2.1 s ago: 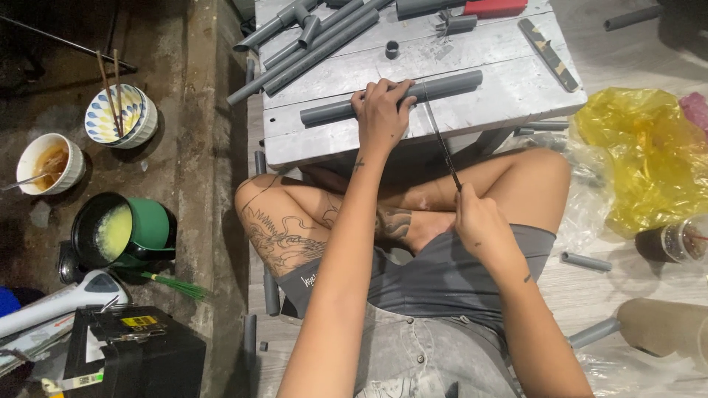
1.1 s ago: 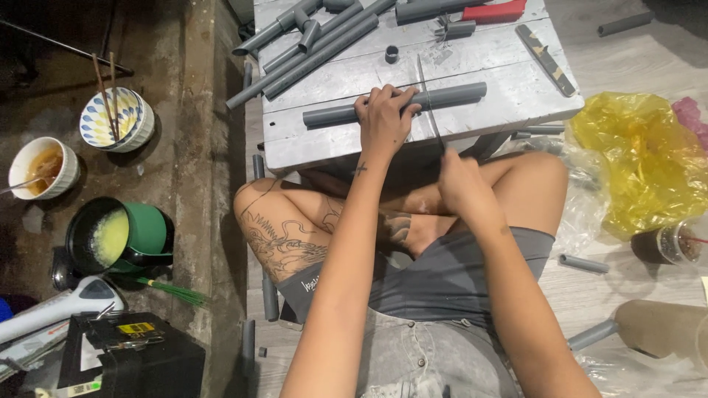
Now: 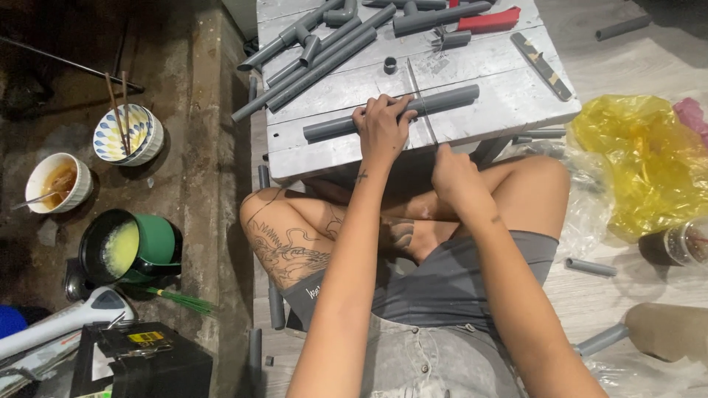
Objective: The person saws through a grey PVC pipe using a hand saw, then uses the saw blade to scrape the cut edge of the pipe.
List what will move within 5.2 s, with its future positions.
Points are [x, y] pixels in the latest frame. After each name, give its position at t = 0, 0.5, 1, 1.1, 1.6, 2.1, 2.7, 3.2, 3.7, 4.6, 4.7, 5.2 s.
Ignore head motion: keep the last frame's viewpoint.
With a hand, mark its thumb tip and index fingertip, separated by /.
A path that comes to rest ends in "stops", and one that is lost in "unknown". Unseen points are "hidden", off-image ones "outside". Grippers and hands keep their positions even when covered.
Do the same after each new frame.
thin hand saw with black handle: [426, 117] [429, 116] [428, 119] [428, 118] [428, 121] [434, 130] [440, 149] [438, 140] [443, 157] [448, 161] [449, 169] [461, 200]
left hand: [414, 112]/[408, 98] [416, 110]/[412, 98] [414, 111]/[409, 99] [415, 112]/[409, 98] [413, 112]/[408, 98] [414, 111]/[408, 99] [413, 111]/[408, 99] [413, 112]/[408, 99] [410, 111]/[404, 97] [407, 114]/[404, 95] [405, 111]/[403, 94] [399, 102]/[403, 84]
right hand: [444, 162]/[445, 169] [445, 163]/[445, 165] [442, 157]/[443, 168] [441, 155]/[442, 165] [442, 164]/[444, 170] [450, 178]/[449, 180] [455, 197]/[458, 199] [451, 186]/[458, 189] [456, 197]/[464, 211] [475, 210]/[473, 194] [475, 215]/[473, 195] [480, 240]/[476, 226]

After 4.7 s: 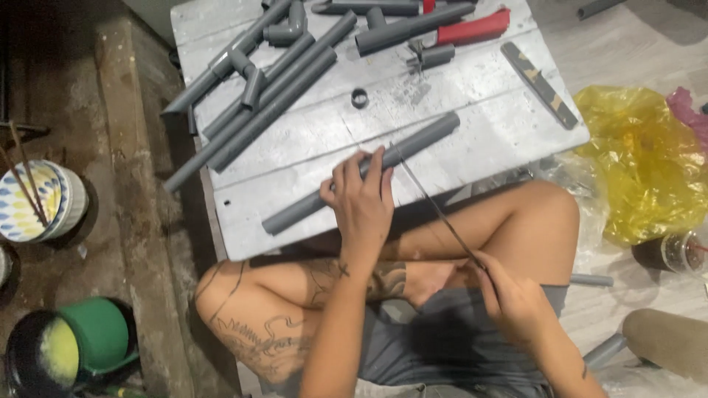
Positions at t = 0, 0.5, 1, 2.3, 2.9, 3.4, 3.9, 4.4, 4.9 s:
long grey PVC pipe: [362, 172] [359, 162] [359, 159] [262, 186] [333, 174] [344, 168] stops
thin hand saw with black handle: [444, 219] [456, 239] [455, 239] hidden [413, 221] [408, 194] [412, 205] [404, 196] [407, 207]
left hand: [388, 170]/[383, 151] [379, 158]/[382, 139] [385, 155]/[382, 135] [276, 185]/[265, 176] [360, 168]/[351, 154] [371, 164]/[364, 147] [365, 162]/[359, 146] stops
right hand: [480, 277]/[475, 251] [484, 293]/[476, 273] [485, 289]/[475, 266] unknown

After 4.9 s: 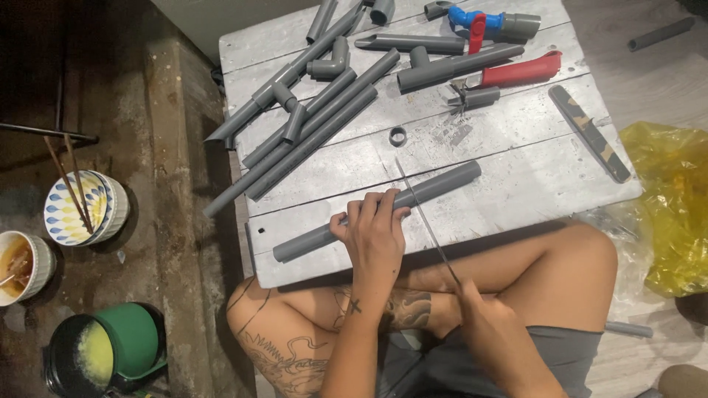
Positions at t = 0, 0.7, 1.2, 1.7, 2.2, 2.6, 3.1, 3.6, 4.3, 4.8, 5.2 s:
thin hand saw with black handle: [439, 247] [434, 232] [433, 234] [425, 217] [431, 232] [433, 234] [434, 235] [433, 233] [441, 244] [435, 239] [433, 237]
right hand: [473, 312]/[466, 295] [463, 293]/[463, 283] [465, 294]/[463, 287] [450, 273]/[453, 278] [462, 291]/[461, 287] [462, 298]/[460, 290] [464, 302]/[460, 298] [474, 306]/[467, 303] [479, 315]/[471, 299] [472, 306]/[465, 292] [469, 304]/[462, 297]

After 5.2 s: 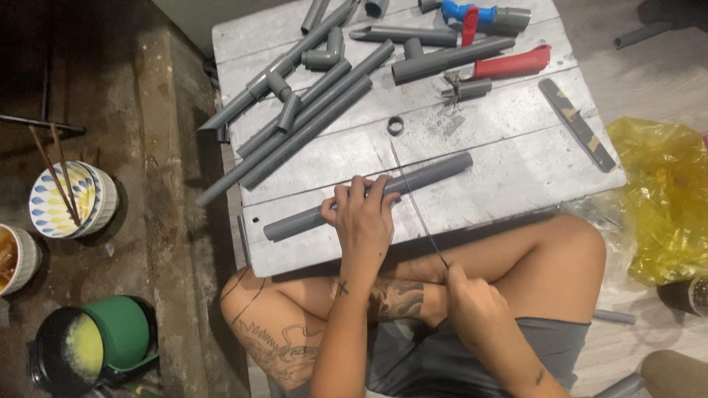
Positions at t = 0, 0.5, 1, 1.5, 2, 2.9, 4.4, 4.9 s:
long grey PVC pipe: [368, 197] [373, 196] [373, 195] [373, 197] [371, 196] [363, 189] [334, 208] [334, 210]
thin hand saw with black handle: [427, 229] [419, 217] [415, 212] [426, 225] [434, 234] [433, 237] [432, 244] [429, 200]
left hand: [393, 194]/[389, 181] [395, 190]/[391, 178] [394, 189]/[391, 178] [392, 191]/[391, 181] [392, 191]/[389, 179] [377, 186]/[380, 172] [389, 186]/[381, 175] [390, 193]/[383, 179]
right hand: [462, 293]/[455, 286] [455, 291]/[446, 269] [452, 279]/[441, 264] [463, 285]/[456, 280] [480, 302]/[469, 285] [477, 300]/[469, 293] [457, 284]/[455, 288] [463, 238]/[471, 249]

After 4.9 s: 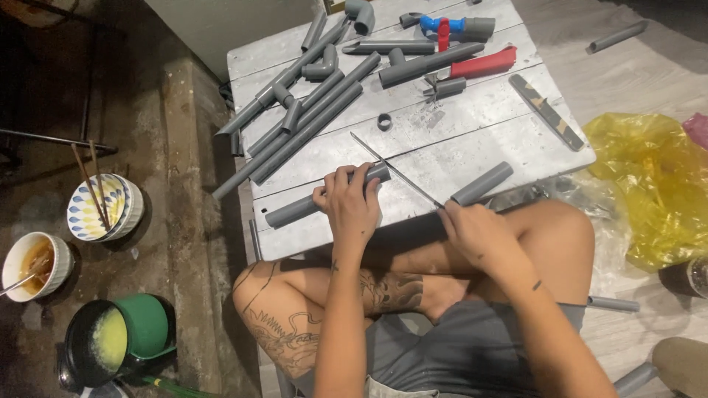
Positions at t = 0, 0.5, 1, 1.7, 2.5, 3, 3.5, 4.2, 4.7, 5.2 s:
long grey PVC pipe: [329, 197] [328, 191] [345, 191] [308, 188] [519, 195] [540, 104] [547, 96] [551, 94] [545, 97] [541, 134]
thin hand saw with black handle: [414, 186] [417, 148] [471, 134] [471, 110] [491, 143] [500, 133] [500, 130] [508, 111] [505, 112] [497, 117]
left hand: [377, 179]/[371, 168] [375, 182]/[374, 169] [353, 197]/[374, 184] [348, 171]/[349, 160] [535, 218]/[542, 182] [480, 208]/[492, 199] [498, 202]/[494, 179] [521, 192]/[486, 144] [453, 196]/[412, 157] [430, 198]/[389, 153]
right hand: [444, 215]/[454, 227] [458, 168]/[467, 182] [508, 160]/[512, 157] [519, 133]/[518, 116] [497, 191]/[479, 183] [526, 121]/[506, 132] [540, 106]/[505, 99] [555, 105]/[528, 124] [549, 110]/[523, 122] [552, 114]/[525, 110]

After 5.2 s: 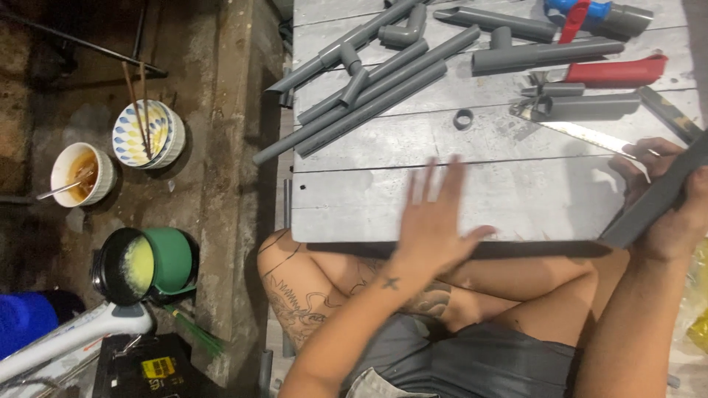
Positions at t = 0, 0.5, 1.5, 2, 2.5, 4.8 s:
long grey PVC pipe: [668, 186] [638, 212] [630, 219] [691, 215] outside [511, 167]
thin hand saw with black handle: [611, 145] [607, 142] [599, 138] [639, 144] [678, 151] outside
flat dark file with tape: [675, 117] [675, 117] [675, 117] [675, 117] outside [692, 156]
left hand: [498, 228]/[463, 161] [306, 207]/[279, 176] [243, 178]/[241, 170] [245, 183]/[254, 147] [255, 184]/[256, 161] [333, 192]/[313, 153]
right hand: [699, 168]/[655, 147] [622, 159]/[633, 146] [614, 164]/[624, 152] unknown

